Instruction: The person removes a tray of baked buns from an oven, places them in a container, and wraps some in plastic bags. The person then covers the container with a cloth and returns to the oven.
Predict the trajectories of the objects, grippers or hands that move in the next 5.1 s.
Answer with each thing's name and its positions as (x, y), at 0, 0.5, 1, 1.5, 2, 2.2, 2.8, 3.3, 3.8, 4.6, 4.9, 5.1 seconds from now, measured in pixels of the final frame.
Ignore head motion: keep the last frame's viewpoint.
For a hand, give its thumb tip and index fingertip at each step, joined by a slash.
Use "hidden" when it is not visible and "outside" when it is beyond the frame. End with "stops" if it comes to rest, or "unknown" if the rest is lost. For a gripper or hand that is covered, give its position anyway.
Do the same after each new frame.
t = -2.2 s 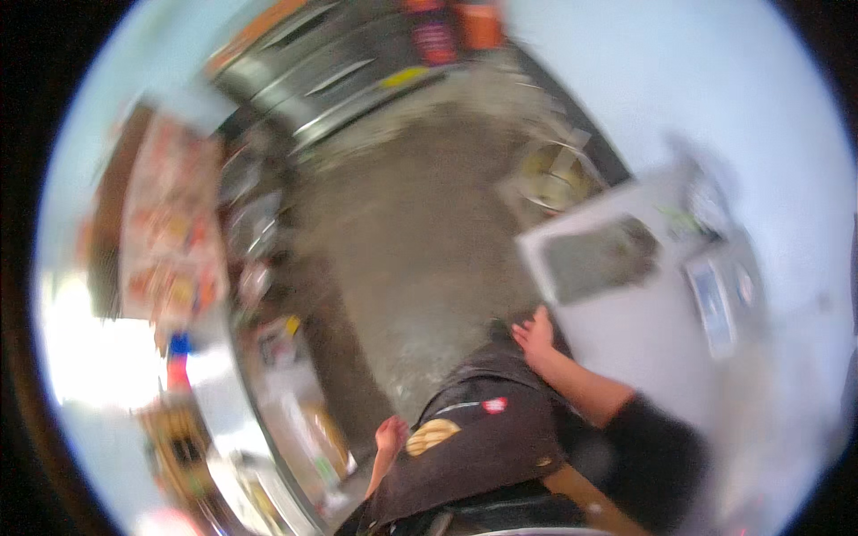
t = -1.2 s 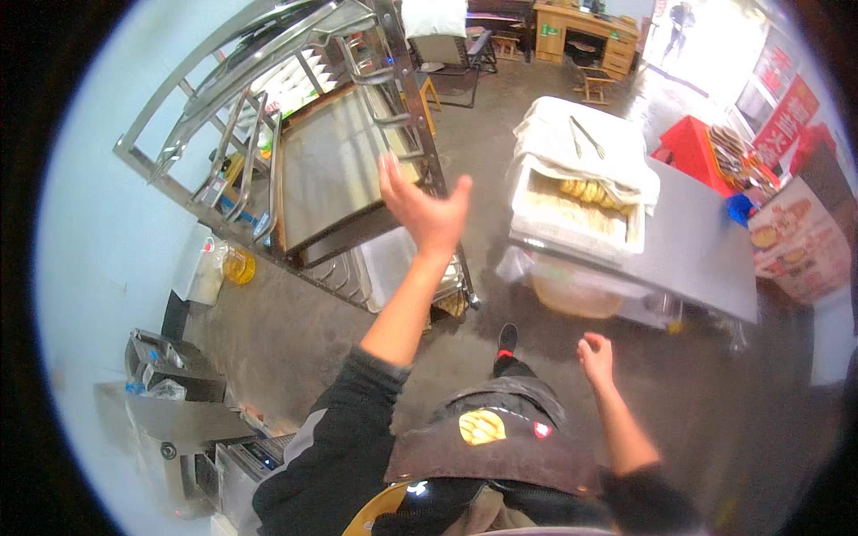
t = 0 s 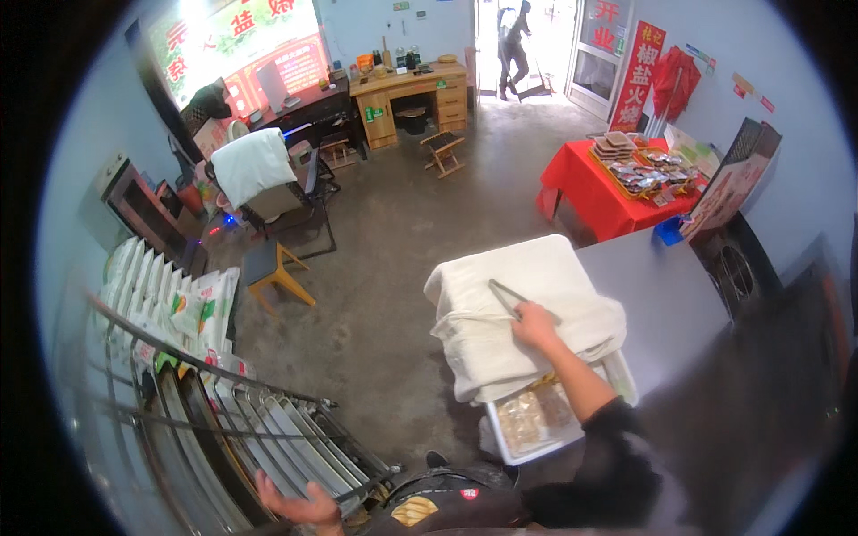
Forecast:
metal tongs: (508, 299) (536, 280) (536, 323) (564, 314) (580, 382) (584, 366) (552, 265) (602, 387) (618, 388) (616, 405) stops
white cloth: (523, 311) (523, 311) (523, 311) (523, 311) (582, 281) (585, 283) (588, 237) (582, 245) stops
left hand: (298, 483)/(259, 480) (397, 326)/(399, 297) (452, 298)/(463, 283) (550, 255)/(567, 256) (628, 322)/(639, 343) (633, 311)/(640, 326) (593, 232)/(601, 237) (562, 244)/(591, 239) (551, 214)/(576, 205) (558, 181)/(582, 170) (561, 193)/(586, 188) (560, 215)/(589, 210)
right hand: (515, 320)/(519, 312) (525, 287)/(502, 291) (524, 338)/(511, 338) (512, 347)/(512, 353) (548, 379)/(533, 388) (547, 362)/(533, 373) (518, 277)/(507, 290) (568, 401)/(571, 426) (593, 398)/(590, 422) (468, 267)/(468, 265) (491, 270)/(491, 268) (502, 290)/(503, 289)

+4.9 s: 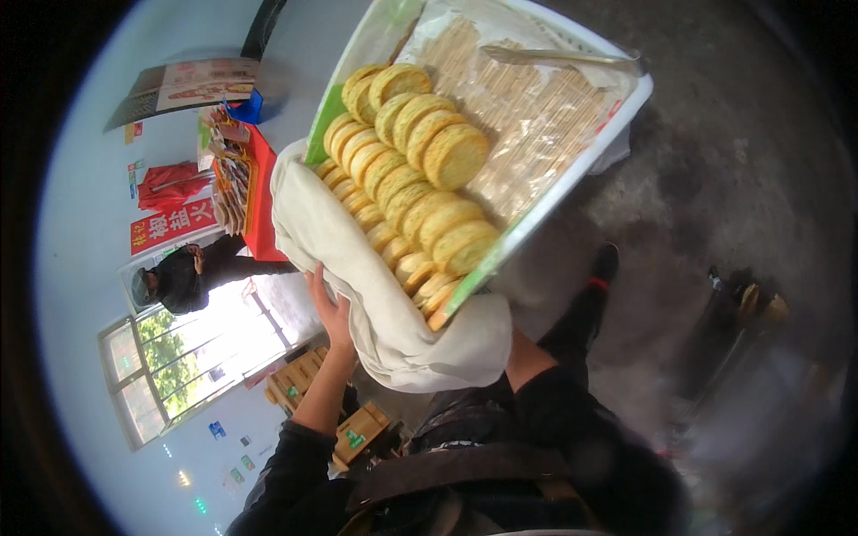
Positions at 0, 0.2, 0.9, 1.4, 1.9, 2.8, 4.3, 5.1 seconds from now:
clear plastic bag: hidden hidden hidden (590, 366) (441, 314) (439, 163) (388, 100) (586, 123)
left hand: (345, 288)/(322, 263) (368, 275)/(340, 248) (405, 310)/(391, 284) (427, 320)/(431, 302) (435, 299)/(445, 290) (409, 142)/(415, 119) (351, 103)/(339, 92) (516, 94)/(516, 102)
right hand: (485, 282)/(483, 282) (498, 258)/(497, 257) (569, 300)/(574, 298) (605, 361)/(613, 357) (431, 323)/(422, 304) (459, 143)/(456, 144) (411, 98)/(416, 105) (669, 157)/(682, 157)

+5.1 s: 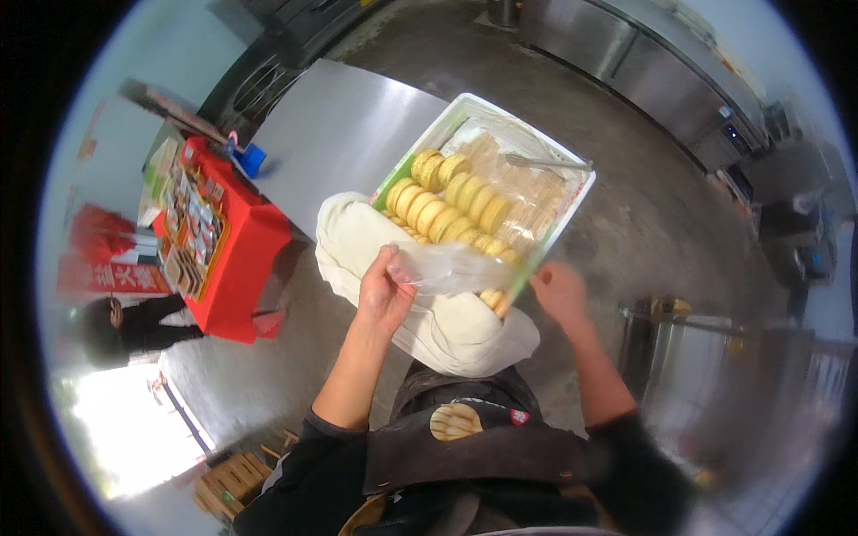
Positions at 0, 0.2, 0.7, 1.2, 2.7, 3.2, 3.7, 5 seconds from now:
clear plastic bag: (449, 268) (468, 302) (472, 317) (498, 199) (403, 350) (340, 386) (222, 401) (156, 294)
stack of baked buns: (477, 201) (477, 201) (477, 201) (482, 214) (432, 302) (387, 326) (284, 360) (196, 293)
left hand: (395, 250)/(395, 258) (439, 289)/(438, 297) (400, 320)/(405, 314) (470, 186)/(465, 188) (338, 341)/(340, 354) (318, 375)/(313, 353) (202, 378)/(216, 382) (145, 284)/(150, 286)
right hand: (521, 278)/(533, 274) (491, 290)/(493, 273) (547, 307)/(531, 300) (531, 196)/(521, 196) (424, 301)/(424, 296) (321, 361)/(332, 354) (206, 379)/(204, 374) (154, 279)/(152, 278)

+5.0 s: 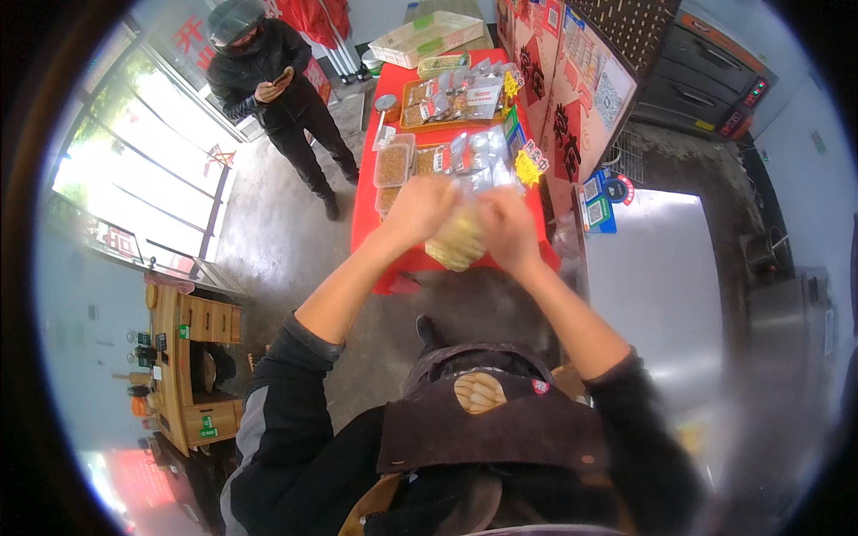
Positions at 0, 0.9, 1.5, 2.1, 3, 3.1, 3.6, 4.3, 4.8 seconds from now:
clear plastic bag: (457, 234) (350, 128) (390, 114) (407, 123) (372, 145) (359, 146) (308, 140) (297, 131) (299, 138)
stack of baked buns: (456, 244) (348, 131) (389, 118) (406, 127) (371, 149) (358, 151) (307, 142) (297, 132) (298, 140)
left hand: (451, 189)/(452, 200) (340, 116)/(348, 109) (388, 96)/(390, 96) (406, 101)/(411, 101) (377, 117)/(379, 117) (364, 114)/(366, 115) (318, 113)/(322, 115) (301, 110)/(302, 114) (298, 114)/(303, 118)
right hand: (480, 212)/(477, 204) (365, 104)/(364, 108) (391, 84)/(395, 88) (407, 90)/(406, 92) (377, 113)/(376, 115) (363, 114)/(363, 115) (313, 118)/(321, 110) (300, 118)/(303, 119) (353, 177)/(354, 177)

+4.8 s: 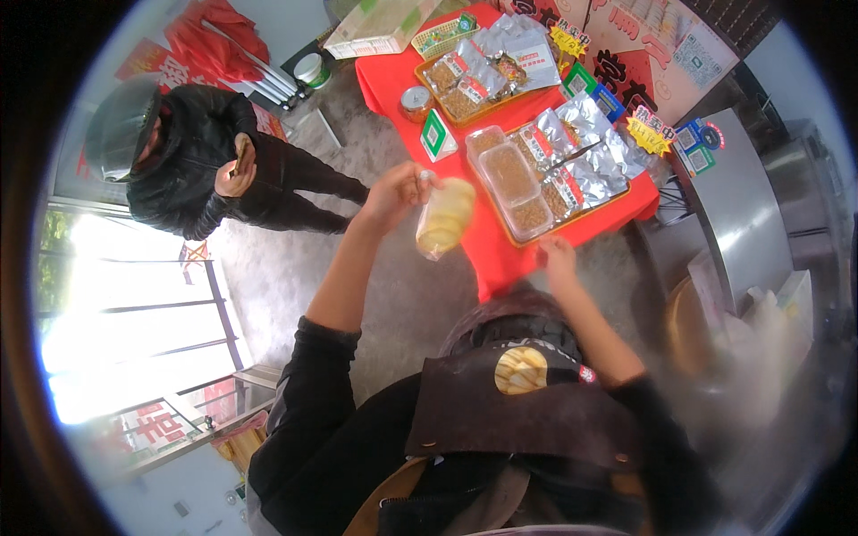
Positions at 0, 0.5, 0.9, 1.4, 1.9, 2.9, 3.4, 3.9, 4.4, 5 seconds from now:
clear plastic bag: (444, 216) (459, 200) (461, 207) (451, 244) (433, 255) (381, 242) (319, 231) (320, 183) hidden hidden
stack of baked buns: (445, 221) (461, 203) (464, 210) (454, 247) (436, 258) (386, 246) (323, 231) (320, 185) hidden hidden
left hand: (416, 172)/(428, 175) (435, 174)/(447, 178) (439, 174)/(449, 177) (428, 212)/(440, 215) (412, 222)/(426, 223) (341, 227)/(351, 219) (325, 239)/(309, 244) (535, 280)/(535, 282) (632, 304)/(630, 307) (792, 343)/(799, 333)
right hand: (542, 239)/(540, 238) (583, 295)/(583, 294) (593, 305)/(593, 303) (586, 322)/(587, 322) (588, 318)/(589, 316) (583, 319)/(585, 317) (590, 320)/(589, 319) (635, 337)/(634, 338) (666, 414)/(663, 415) (778, 412)/(776, 411)

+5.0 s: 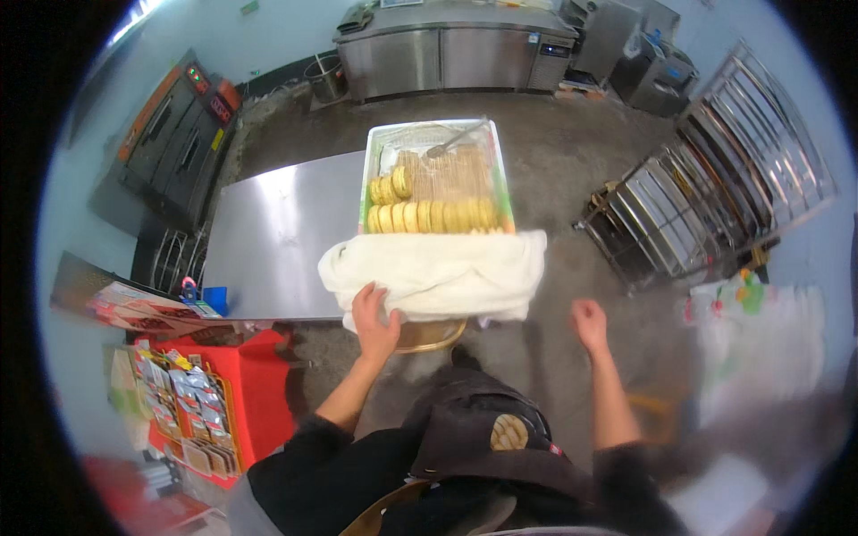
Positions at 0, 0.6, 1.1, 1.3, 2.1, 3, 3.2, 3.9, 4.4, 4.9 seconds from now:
metal tongs: (456, 139) (456, 139) (476, 138) (469, 125) (453, 173) (536, 264) (549, 300) (521, 213) (515, 159) (523, 154)
white cloth: (436, 275) (436, 275) (436, 275) (436, 275) (436, 275) (481, 306) (467, 311) (464, 306) (470, 261) (455, 263)
left hand: (395, 318)/(381, 298) (432, 272)/(405, 255) (496, 294)/(463, 321) (526, 305)/(501, 338) (529, 283)/(511, 310) (479, 297)/(468, 306) (460, 311)/(441, 341) (427, 303)/(406, 324) (401, 204)/(385, 210) (435, 231)/(397, 233)
right hand: (575, 305)/(573, 306) (480, 138)/(473, 125) (502, 136)/(498, 122) (501, 135)/(496, 123) (473, 172)/(472, 169) (578, 261)/(565, 255) (587, 292)/(572, 279) (555, 257)/(551, 248) (549, 193)/(537, 183) (546, 174)/(545, 167)

